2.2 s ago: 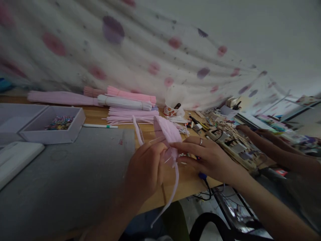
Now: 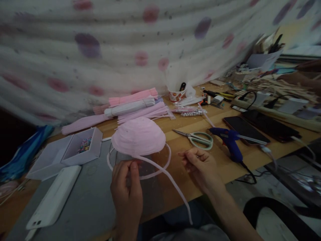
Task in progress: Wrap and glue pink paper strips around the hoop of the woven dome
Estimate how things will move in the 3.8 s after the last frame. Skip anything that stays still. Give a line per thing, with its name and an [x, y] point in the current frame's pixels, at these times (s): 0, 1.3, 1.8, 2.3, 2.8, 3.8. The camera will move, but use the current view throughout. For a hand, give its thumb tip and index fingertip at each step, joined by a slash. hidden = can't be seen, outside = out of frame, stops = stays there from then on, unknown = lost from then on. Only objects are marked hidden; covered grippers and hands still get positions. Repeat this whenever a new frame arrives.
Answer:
pink woven paper dome with hoop and trailing strip: [139, 138] [136, 144] [134, 153] stops
left hand: [134, 164]/[140, 167] [132, 171]/[135, 173] [119, 192]/[123, 193] [156, 180]/[167, 185] [157, 180]/[165, 181] [147, 190]/[147, 188]
right hand: [186, 153]/[187, 157] [190, 156]/[186, 152] [186, 172]/[164, 171] [183, 196]/[161, 181] [182, 185]/[159, 177] [163, 183]/[156, 175]

